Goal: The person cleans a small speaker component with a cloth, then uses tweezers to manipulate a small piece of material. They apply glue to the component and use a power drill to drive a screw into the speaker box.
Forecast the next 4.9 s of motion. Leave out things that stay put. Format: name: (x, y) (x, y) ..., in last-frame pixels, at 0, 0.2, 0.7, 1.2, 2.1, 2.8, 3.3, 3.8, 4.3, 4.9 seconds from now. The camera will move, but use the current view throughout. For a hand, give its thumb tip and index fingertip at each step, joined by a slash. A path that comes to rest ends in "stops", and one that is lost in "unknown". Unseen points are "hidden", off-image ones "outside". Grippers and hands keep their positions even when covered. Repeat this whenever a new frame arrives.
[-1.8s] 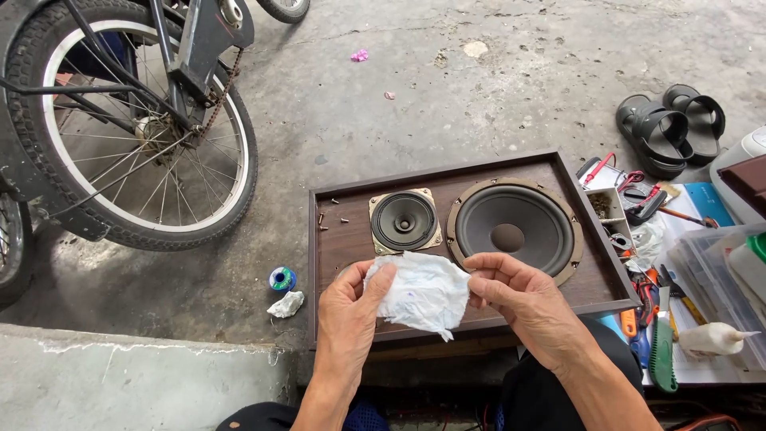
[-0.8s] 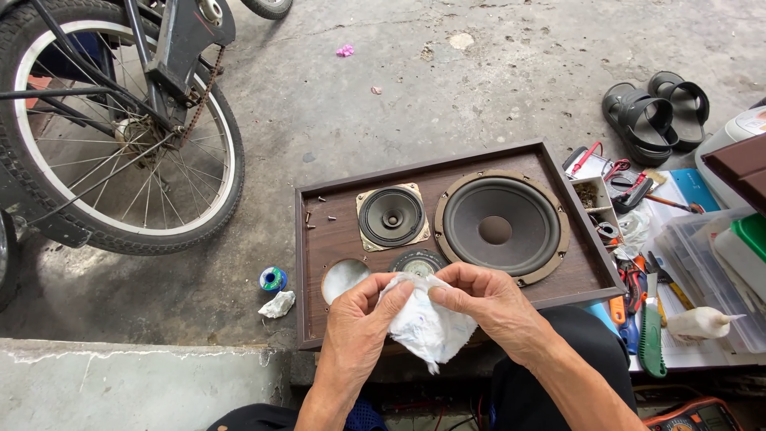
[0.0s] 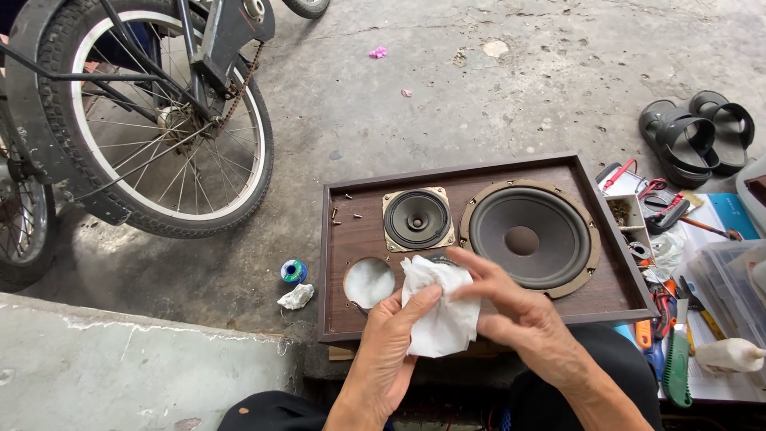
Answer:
white tissue cloth: (440, 309) (438, 309) (449, 321) (450, 327) (443, 325) (454, 305) (461, 297) (653, 238) hidden hidden
small white tissue scrap: hidden hidden hidden hidden hidden hidden hidden (412, 268) (398, 235) (389, 206)
left hand: (438, 286)/(448, 278) (433, 293)/(446, 288) (443, 305)/(459, 298) (438, 307)/(458, 306) (418, 295)/(427, 297) (417, 273)/(421, 273) (416, 267)/(425, 265) (399, 263)/(408, 259) (383, 222)/(389, 220) (393, 220)/(397, 219)
right hand: (474, 322)/(450, 304) (504, 261)/(472, 262) (477, 282)/(476, 279) (487, 263)/(455, 278) (472, 280)/(457, 270) (460, 288)/(459, 298) (448, 305)/(445, 264) (676, 217)/(674, 209) (449, 235)/(447, 265) (425, 213)/(390, 226)

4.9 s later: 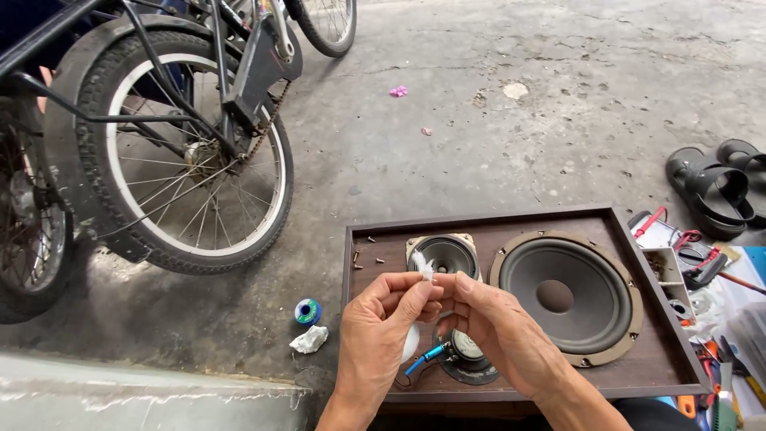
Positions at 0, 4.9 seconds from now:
small white tissue scrap: (424, 268) (370, 288)
left hand: (429, 285)/(431, 281) (374, 310)/(369, 296)
right hand: (464, 279)/(423, 289) (554, 328)/(534, 335)

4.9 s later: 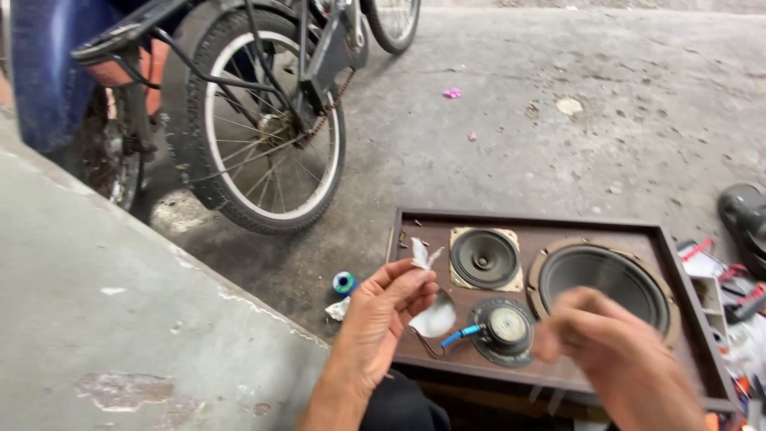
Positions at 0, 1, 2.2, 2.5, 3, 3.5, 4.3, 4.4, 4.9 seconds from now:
small white tissue scrap: (423, 256) (468, 272) (471, 266) (472, 262) (473, 265) (481, 288) (479, 298) (479, 301) (454, 282)
metal tweezers: (551, 385) (515, 261) (507, 274) (513, 274) (516, 274) (521, 269) (515, 275) (514, 274) (494, 281)
left hand: (424, 276)/(419, 265) (463, 276)/(467, 257) (461, 262)/(463, 262) (467, 265)/(467, 267) (469, 269)/(473, 268) (473, 279)/(480, 283) (477, 290)/(473, 287) (477, 289)/(474, 287) (468, 286)/(460, 274)
right hand: (588, 323)/(567, 327) (478, 269)/(475, 273) (482, 263)/(474, 276) (478, 269)/(478, 273) (480, 268)/(487, 273) (491, 272)/(477, 267) (490, 287)/(481, 294) (486, 285)/(484, 296) (465, 274)/(467, 287)

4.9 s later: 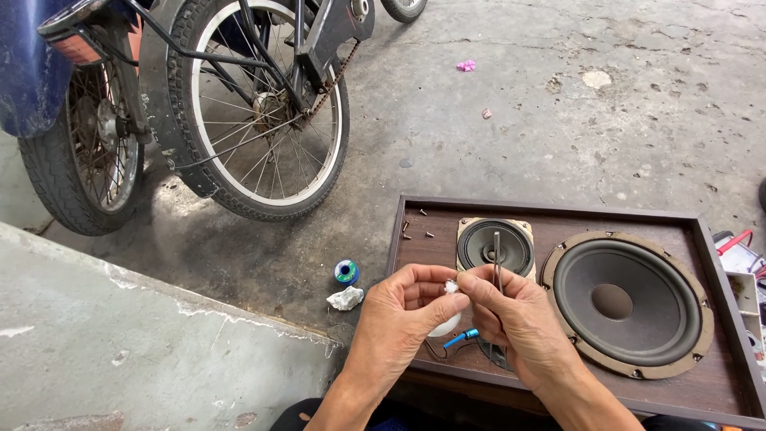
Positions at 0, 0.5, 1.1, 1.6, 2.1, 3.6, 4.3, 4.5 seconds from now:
small white tissue scrap: (451, 287) (444, 286) (406, 278) stops
metal tweezers: (498, 287) (486, 303) (517, 235) (457, 256) (471, 263) (450, 269) (439, 281) (436, 281)
left hand: (466, 296)/(459, 280) (449, 293)/(448, 283) (404, 279)/(400, 283) (406, 282)/(401, 284) (406, 279)/(403, 281) (407, 279)/(403, 281) (403, 280)/(403, 278) (406, 291)/(404, 283)
right hand: (464, 278)/(467, 292) (455, 277)/(462, 296) (493, 229)/(475, 250) (438, 265)/(444, 257) (432, 270)/(437, 264) (422, 278)/(427, 275) (416, 288)/(417, 283) (416, 288)/(416, 283)

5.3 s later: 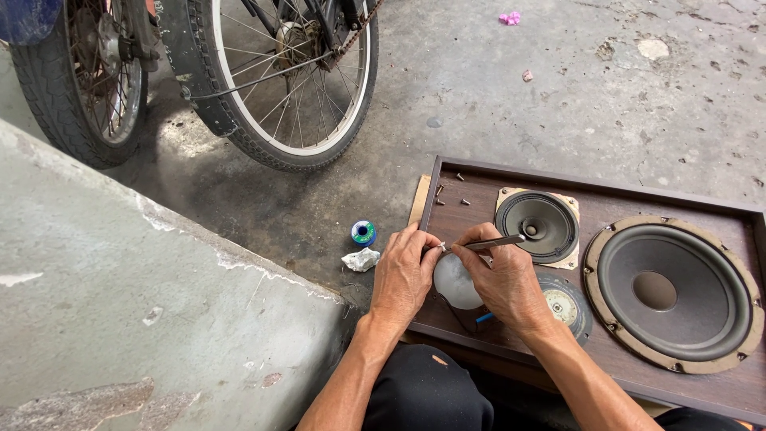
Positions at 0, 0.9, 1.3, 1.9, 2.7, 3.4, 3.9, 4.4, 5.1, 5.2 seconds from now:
metal tweezers: (487, 243) (487, 244) (487, 242) (475, 241) (494, 228) (490, 237) (483, 237) (462, 230) (451, 225) (451, 223)
right hand: (455, 250)/(460, 244) (454, 249)/(458, 243) (455, 249)/(459, 243) (451, 248)/(455, 243) (465, 239)/(471, 231) (458, 244)/(464, 239) (455, 246)/(459, 241) (448, 245)/(448, 241) (442, 245)/(447, 245) (439, 246)/(445, 245)

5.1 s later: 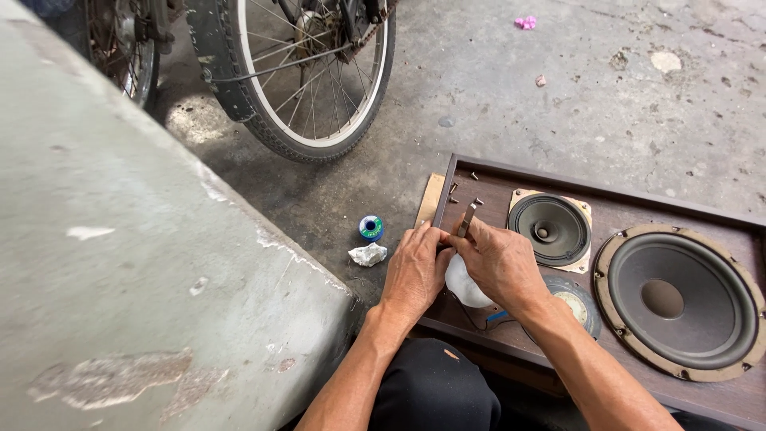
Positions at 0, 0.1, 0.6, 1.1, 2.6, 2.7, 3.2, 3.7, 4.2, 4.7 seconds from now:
metal tweezers: (466, 221) (466, 219) (513, 176) (534, 229) (504, 235) (501, 235) (481, 229) (513, 186) (714, 279) outside
left hand: (449, 252)/(446, 248) (449, 251)/(445, 247) (449, 247)/(448, 246) (454, 249)/(451, 244) (451, 243)/(448, 244) (451, 243)/(448, 244) (452, 244)/(448, 245) (453, 246)/(450, 242) (463, 265)/(455, 251) (454, 254)/(450, 241)
right hand: (455, 241)/(461, 241) (453, 242)/(459, 241) (471, 200)/(469, 194) (501, 234)/(503, 228) (471, 243)/(473, 239) (470, 243)/(473, 239) (460, 241)/(461, 239) (474, 216)/(477, 208) (630, 272)/(637, 262) (705, 283)/(698, 289)

